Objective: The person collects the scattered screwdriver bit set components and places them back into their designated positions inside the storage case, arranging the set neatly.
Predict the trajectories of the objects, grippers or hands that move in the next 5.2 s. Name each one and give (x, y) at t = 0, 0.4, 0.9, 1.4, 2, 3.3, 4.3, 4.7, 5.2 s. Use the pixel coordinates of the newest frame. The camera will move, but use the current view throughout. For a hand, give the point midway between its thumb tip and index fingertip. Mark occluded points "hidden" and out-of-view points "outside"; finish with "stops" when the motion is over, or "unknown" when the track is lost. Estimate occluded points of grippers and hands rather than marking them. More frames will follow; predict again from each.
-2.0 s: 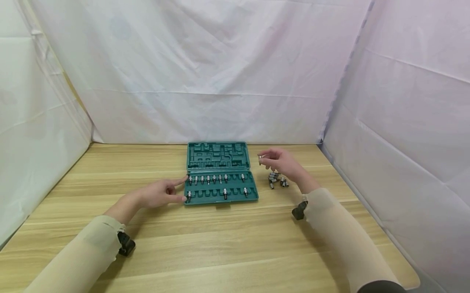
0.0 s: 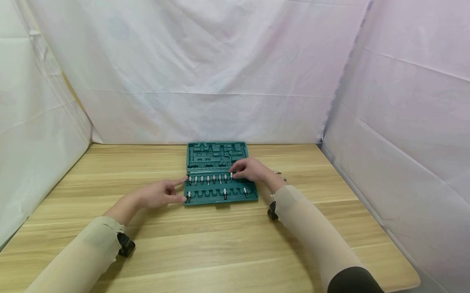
right hand: (231, 175) (232, 178) (232, 177) (232, 178) (233, 178) (257, 168) (285, 178) (290, 184) (293, 186)

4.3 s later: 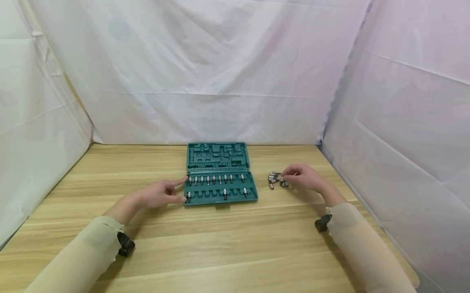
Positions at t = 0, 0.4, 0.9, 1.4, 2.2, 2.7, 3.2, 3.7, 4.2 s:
silver socket screwdriver bit: (286, 184) (287, 183) (290, 185) (289, 182) (270, 169) (257, 171) (248, 173) (240, 174) (236, 177)
right hand: (285, 178) (289, 185) (292, 187) (291, 184) (271, 170) (258, 170) (248, 174) (240, 176) (236, 177)

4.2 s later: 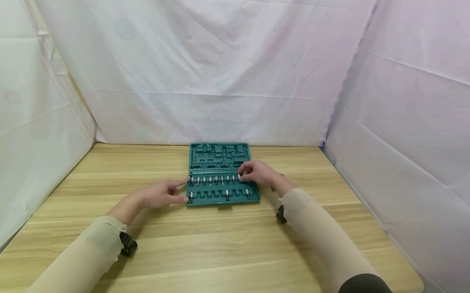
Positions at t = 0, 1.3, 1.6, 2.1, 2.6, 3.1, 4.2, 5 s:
silver socket screwdriver bit: (286, 185) (286, 185) (286, 185) (286, 185) (286, 185) (285, 185) (287, 186) (283, 173)
right hand: (239, 177) (241, 178) (246, 173) (266, 168) (284, 173) (291, 188) (290, 190) (285, 173)

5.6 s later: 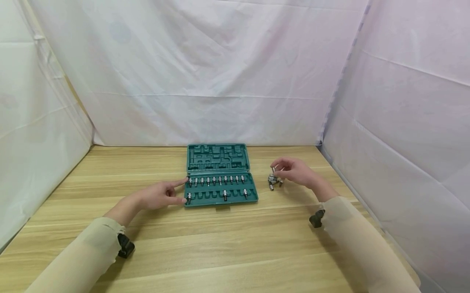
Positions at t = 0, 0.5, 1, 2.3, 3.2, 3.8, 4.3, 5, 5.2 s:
silver socket screwdriver bit: (273, 169) (259, 172) (251, 174) (248, 177) stops
right hand: (274, 171) (260, 172) (251, 175) (249, 178) (249, 179) (249, 178) (261, 173) (285, 181) (286, 183)

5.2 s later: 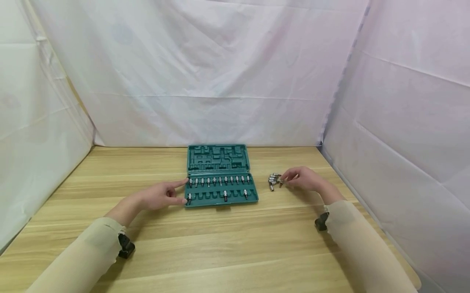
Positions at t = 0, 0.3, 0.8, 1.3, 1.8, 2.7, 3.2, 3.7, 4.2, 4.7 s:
silver socket screwdriver bit: (281, 182) (283, 183) (285, 186) (277, 178) (252, 175) (215, 179) (201, 191) (197, 196) stops
right hand: (286, 184) (286, 185) (288, 187) (278, 179) (253, 175) (214, 179) (200, 189) (195, 194) stops

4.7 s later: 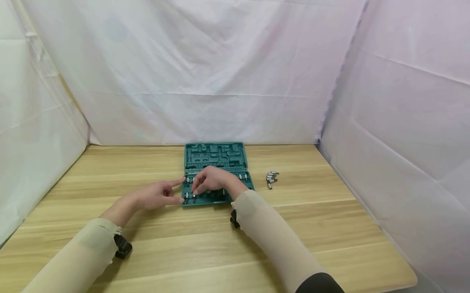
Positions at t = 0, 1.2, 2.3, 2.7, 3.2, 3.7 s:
right hand: (192, 194) (190, 192) (189, 192) (189, 193) (189, 192) (224, 171)

